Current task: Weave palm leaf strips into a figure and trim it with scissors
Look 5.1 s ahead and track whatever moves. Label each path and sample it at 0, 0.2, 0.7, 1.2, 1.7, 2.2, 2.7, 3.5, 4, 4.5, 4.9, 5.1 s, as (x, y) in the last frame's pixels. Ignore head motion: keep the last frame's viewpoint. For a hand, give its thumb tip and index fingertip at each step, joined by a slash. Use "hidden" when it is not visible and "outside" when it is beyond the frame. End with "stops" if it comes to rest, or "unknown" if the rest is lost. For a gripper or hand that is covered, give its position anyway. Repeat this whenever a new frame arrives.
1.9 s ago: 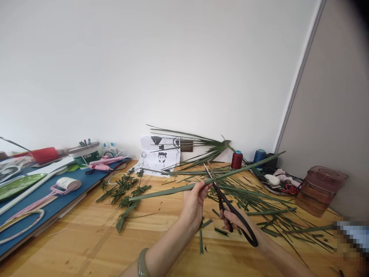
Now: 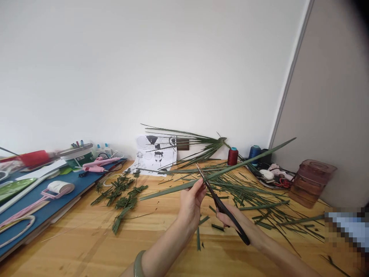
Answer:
black-handled scissors: (218, 201) (218, 201) (219, 203) (219, 205) (219, 206) (236, 183) (274, 165) (257, 175) (255, 181) (251, 183) (242, 186) (245, 187)
long green palm leaf strip: (225, 171) (225, 171) (222, 173) (229, 175) (248, 178) hidden hidden (215, 179) (208, 168) (204, 176) stops
short tapered palm leaf piece: hidden hidden hidden hidden (176, 194) (175, 175) (191, 181) stops
left hand: (203, 180)/(202, 179) (203, 180)/(203, 180) (204, 180)/(203, 179) (205, 184)/(205, 183) (207, 185)/(206, 185) (199, 181)/(200, 182) (230, 192)/(225, 190) (193, 164)/(190, 166) (209, 168)/(208, 167) (211, 180)/(209, 180) (218, 190)/(215, 193) (227, 199)/(222, 200)
right hand: (216, 213)/(219, 216) (217, 213)/(220, 217) (216, 215)/(225, 222) (216, 216)/(225, 225) (216, 216)/(224, 227) (229, 194)/(234, 208) (261, 178)/(263, 187) (248, 193)/(250, 196) (239, 191)/(243, 196) (233, 198)/(237, 204) (233, 210)/(235, 213) (232, 207)/(233, 211)

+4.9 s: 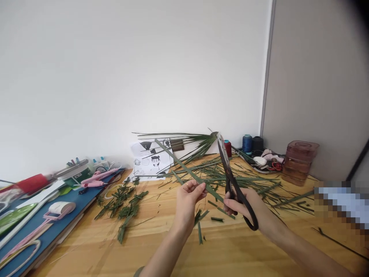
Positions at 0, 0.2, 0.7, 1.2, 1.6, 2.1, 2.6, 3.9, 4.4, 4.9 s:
black-handled scissors: (229, 177) (232, 178) (234, 176) (215, 200) (214, 199) (213, 199) (214, 200) (216, 198) (221, 201) (215, 200)
long green palm leaf strip: (195, 176) (192, 176) (186, 164) (172, 156) (173, 154) (173, 154) (172, 153) (175, 156) (176, 162) (176, 163)
left hand: (208, 185)/(206, 188) (216, 192)/(212, 194) (214, 191)/(211, 192) (191, 174)/(191, 179) (192, 175)/(193, 179) (191, 175)/(191, 178) (191, 175)/(192, 178) (195, 177)/(196, 181) (180, 169)/(181, 169) (184, 172)/(183, 174)
right hand: (222, 201)/(225, 203) (222, 198)/(224, 202) (223, 198)/(224, 202) (221, 221)/(228, 228) (218, 219)/(231, 225) (216, 216)/(230, 225) (215, 216)/(231, 224) (217, 215)/(233, 221) (220, 215)/(235, 220) (220, 219)/(236, 230)

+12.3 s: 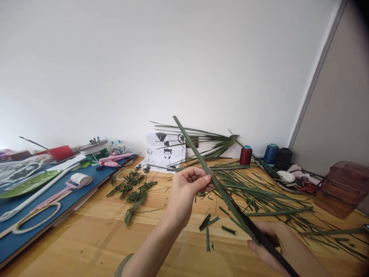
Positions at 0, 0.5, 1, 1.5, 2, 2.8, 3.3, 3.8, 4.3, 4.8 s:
long green palm leaf strip: (214, 178) (212, 179) (217, 183) (220, 184) (217, 187) (225, 196) (227, 199) (230, 199) (228, 204) (229, 206)
left hand: (213, 175)/(210, 179) (213, 176)/(209, 178) (217, 179)/(215, 183) (218, 177)/(215, 179) (202, 169)/(201, 172) (211, 174)/(210, 181) (216, 179)/(214, 185) (216, 177)/(215, 184) (204, 169)/(202, 174) (207, 171)/(206, 177)
right hand: (248, 240)/(260, 258) (247, 240)/(260, 257) (251, 241)/(263, 251) (252, 237)/(256, 250) (249, 238)/(259, 252) (251, 239)/(259, 253) unknown

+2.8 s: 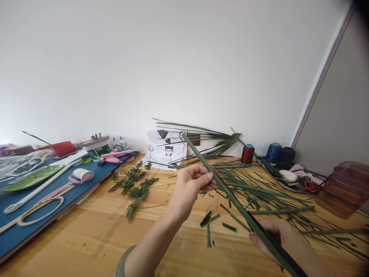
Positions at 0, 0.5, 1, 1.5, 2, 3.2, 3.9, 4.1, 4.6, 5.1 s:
black-handled scissors: (252, 220) (252, 219) (251, 218) (248, 218) hidden (248, 217) (249, 216) (248, 215) (247, 209) (251, 196)
long green palm leaf strip: (229, 194) (231, 197) (234, 197) (232, 202) (233, 203) (241, 208) (246, 212) (248, 214) (251, 222) (240, 187)
left hand: (215, 172)/(213, 179) (219, 176)/(218, 183) (220, 174)/(219, 182) (207, 166)/(206, 171) (210, 169)/(209, 175) (224, 180)/(223, 187) (234, 187)/(231, 194) (230, 184)/(223, 185) (206, 175)/(203, 172) (205, 178)/(212, 179)

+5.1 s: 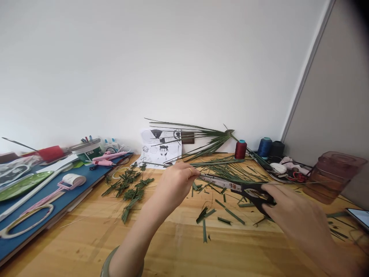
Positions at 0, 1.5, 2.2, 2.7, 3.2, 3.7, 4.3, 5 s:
black-handled scissors: (243, 189) (250, 168) (267, 167) (248, 197) (253, 163) (257, 162) (234, 176) (238, 170)
long green palm leaf strip: (231, 182) (185, 164) (200, 150) (193, 139) (217, 141) (225, 153) (211, 146) (232, 150)
left hand: (198, 175)/(204, 176) (227, 186)/(227, 187) (230, 187)/(226, 187) (219, 178)/(216, 178) (234, 195)/(230, 196) (235, 200)/(233, 197) (229, 200)/(228, 201) (228, 199)/(228, 200)
right hand: (269, 200)/(262, 189) (232, 188)/(236, 189) (236, 190)/(241, 194) (244, 217)/(247, 225) (231, 193)/(234, 189) (236, 193)/(236, 192) (230, 195)/(226, 192) (228, 194)/(238, 199)

